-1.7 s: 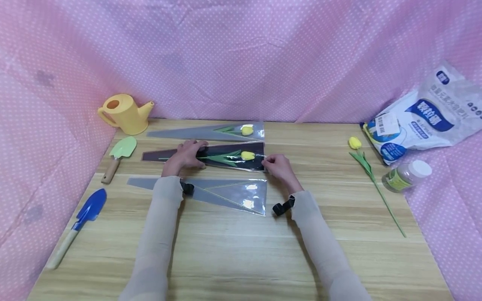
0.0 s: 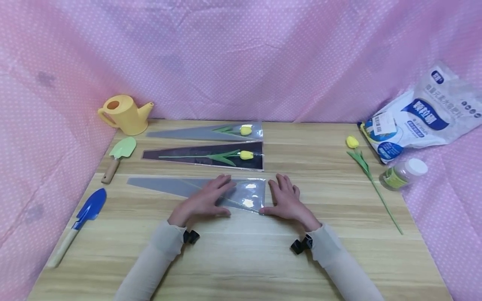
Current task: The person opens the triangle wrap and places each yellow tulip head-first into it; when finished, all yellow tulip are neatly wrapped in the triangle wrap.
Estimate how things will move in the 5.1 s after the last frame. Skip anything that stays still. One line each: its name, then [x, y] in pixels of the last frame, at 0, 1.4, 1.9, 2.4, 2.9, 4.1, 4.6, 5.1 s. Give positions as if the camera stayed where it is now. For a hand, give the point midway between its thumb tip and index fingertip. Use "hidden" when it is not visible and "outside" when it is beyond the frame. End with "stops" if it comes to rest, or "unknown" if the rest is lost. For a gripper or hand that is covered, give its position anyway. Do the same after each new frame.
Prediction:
left hand: [231, 200] [234, 205] [241, 195] [248, 183] [248, 182] [245, 191] stops
right hand: [263, 196] [255, 188] [258, 182] [259, 179] [250, 176] [252, 177] [247, 178] [252, 178]

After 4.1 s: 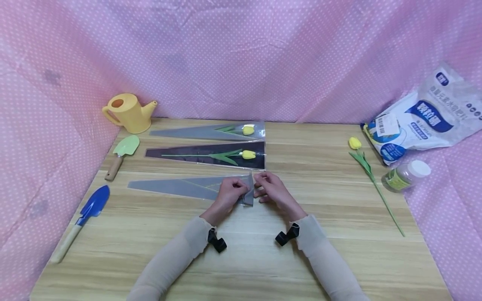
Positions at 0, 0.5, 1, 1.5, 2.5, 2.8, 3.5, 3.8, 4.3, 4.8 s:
right hand: [254, 177] [249, 178] [254, 178] [257, 183] [259, 184] [265, 179] [311, 161] [332, 159] [357, 162] [377, 173]

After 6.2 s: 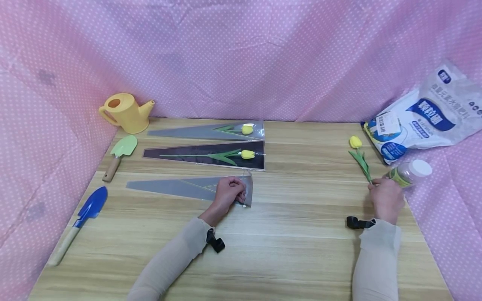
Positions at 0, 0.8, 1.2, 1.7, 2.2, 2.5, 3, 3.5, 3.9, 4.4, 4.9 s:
yellow tulip with green stem: [370, 180] [361, 176] [355, 174] [347, 171] [344, 169] [341, 168] [338, 165] [335, 165] [329, 165] [322, 164] [312, 163]
right hand: [373, 185] [362, 184] [352, 182] [344, 180] [339, 176] [338, 173] [333, 171] [328, 169] [322, 167] [313, 166] [304, 166]

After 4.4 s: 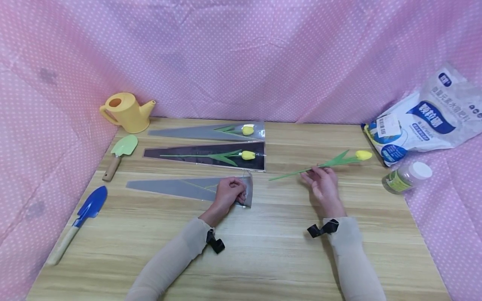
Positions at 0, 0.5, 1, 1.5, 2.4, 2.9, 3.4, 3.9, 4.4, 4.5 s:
yellow tulip with green stem: [322, 166] [313, 165] [309, 165] [309, 165] [300, 170] [296, 170] [282, 173] [273, 174] [264, 178] [263, 178]
left hand: [244, 188] [243, 188] [244, 188] [244, 186] [250, 179] stops
right hand: [314, 167] [305, 167] [297, 167] [299, 165] [288, 171] [295, 166] [291, 165] [284, 170] [272, 176] [273, 175]

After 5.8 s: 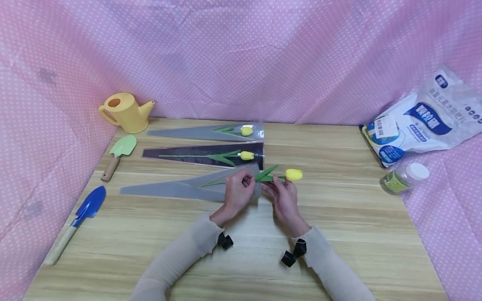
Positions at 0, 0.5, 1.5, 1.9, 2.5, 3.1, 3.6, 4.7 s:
gray triangular plastic flower wrap: [205, 187] [205, 187] [206, 188] [207, 186] [211, 185] [215, 183] [215, 182] [214, 178]
left hand: [252, 180] [252, 180] [258, 179] [251, 173] [232, 181] [212, 183] [212, 183] [210, 179]
right hand: [274, 177] [276, 177] [269, 180] [272, 179] [275, 177] [279, 175] [280, 174] [291, 166]

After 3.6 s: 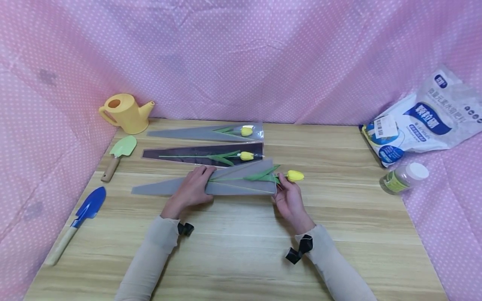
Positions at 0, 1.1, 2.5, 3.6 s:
yellow tulip with green stem: [252, 177] [243, 176] [226, 179] [213, 182]
right hand: [279, 174] [290, 166] [275, 172] [264, 186]

